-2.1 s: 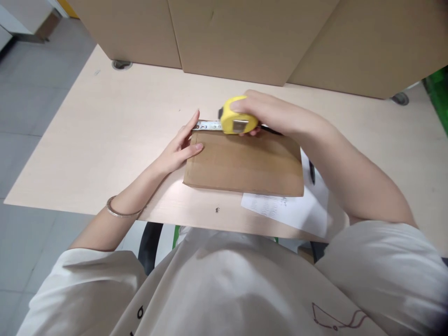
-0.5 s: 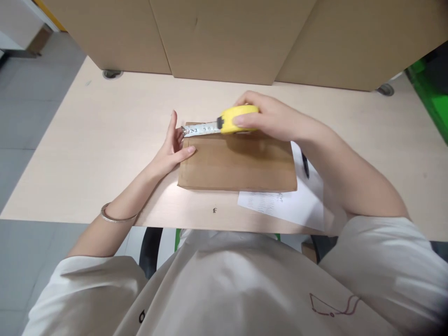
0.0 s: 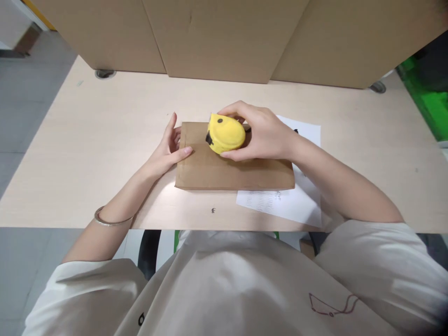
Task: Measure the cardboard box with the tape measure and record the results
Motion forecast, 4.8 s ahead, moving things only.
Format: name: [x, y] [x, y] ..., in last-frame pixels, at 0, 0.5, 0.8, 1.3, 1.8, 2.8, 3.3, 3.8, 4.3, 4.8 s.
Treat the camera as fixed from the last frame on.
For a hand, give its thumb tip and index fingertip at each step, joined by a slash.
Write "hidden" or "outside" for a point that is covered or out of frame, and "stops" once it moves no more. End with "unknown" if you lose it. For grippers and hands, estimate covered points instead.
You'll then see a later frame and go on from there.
yellow tape measure: [226, 134] [235, 140] stops
black pen: [296, 133] [296, 133] [311, 135] [336, 152] [331, 146] [332, 146] [332, 145] [332, 146] [337, 148] [335, 148]
left hand: [185, 153]/[178, 109] [188, 150]/[184, 114] stops
right hand: [217, 157]/[210, 125] [299, 139]/[313, 153] [301, 145]/[302, 161] [279, 165]/[296, 164] [283, 163]/[297, 168] stops

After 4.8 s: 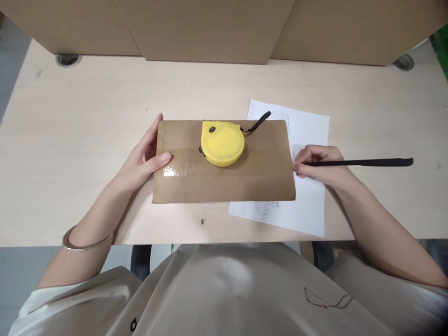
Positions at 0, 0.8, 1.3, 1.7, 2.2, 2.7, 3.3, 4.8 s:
black pen: [354, 163] [356, 162] [358, 161] [361, 162] [360, 163] [362, 161] [364, 162] [307, 136]
right hand: [279, 167]/[301, 168] [278, 168]/[300, 169] [280, 169]/[303, 169] [286, 168]/[306, 170] [284, 168]/[305, 169] [285, 168]/[307, 170] [285, 168]/[307, 170] [297, 145]/[314, 165]

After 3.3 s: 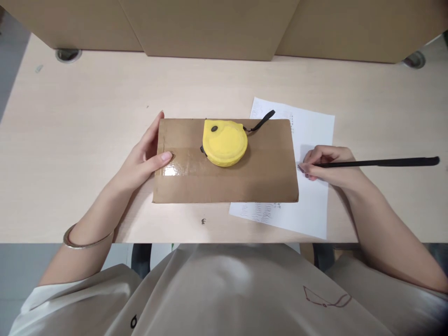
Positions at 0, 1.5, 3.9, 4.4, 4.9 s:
brown cardboard box: [225, 160] [225, 158] [225, 159] [234, 146] [236, 150]
yellow tape measure: [225, 143] [225, 143] outside [218, 13] [302, 22]
black pen: [371, 163] [311, 136] [316, 161] stops
left hand: [170, 157]/[163, 111] [175, 150]/[169, 112] [176, 174]/[198, 113] [226, 64]/[211, 3] [216, 73]/[221, 41]
right hand: [288, 168]/[311, 170] [300, 145]/[317, 165] outside/[277, 1] outside/[198, 35] outside/[283, 29]

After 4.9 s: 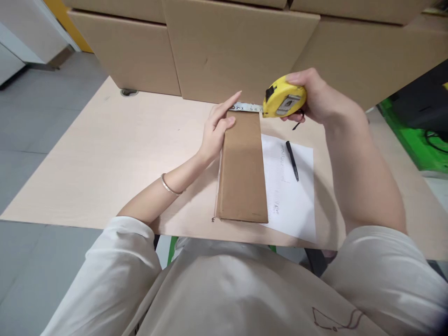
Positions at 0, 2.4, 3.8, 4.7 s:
brown cardboard box: [244, 164] [236, 178] [236, 182] [236, 185]
yellow tape measure: [284, 98] [259, 135] [286, 139] [224, 127]
left hand: [236, 115]/[239, 98] [214, 152]/[212, 135] [216, 157]/[222, 129] [215, 158]/[223, 133]
right hand: [277, 80]/[275, 99] [258, 110]/[252, 138] [282, 132]/[281, 143] [212, 116]/[224, 129]

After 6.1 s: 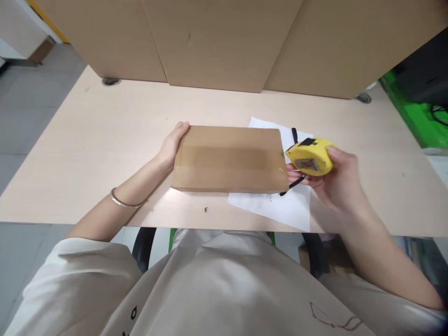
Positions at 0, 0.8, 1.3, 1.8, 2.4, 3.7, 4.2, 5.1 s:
yellow tape measure: [310, 157] [180, 119] [215, 123] [312, 133] [300, 133] [229, 137] stops
black pen: [295, 138] [295, 138] [295, 138] [295, 138] [295, 138] hidden [300, 142] [327, 167]
right hand: [310, 148]/[296, 153] [157, 115]/[183, 120] [197, 115]/[218, 124] [309, 119]/[303, 134] [297, 119]/[295, 136] [239, 135]/[249, 124] [288, 145]/[300, 157] [274, 171]/[291, 171]

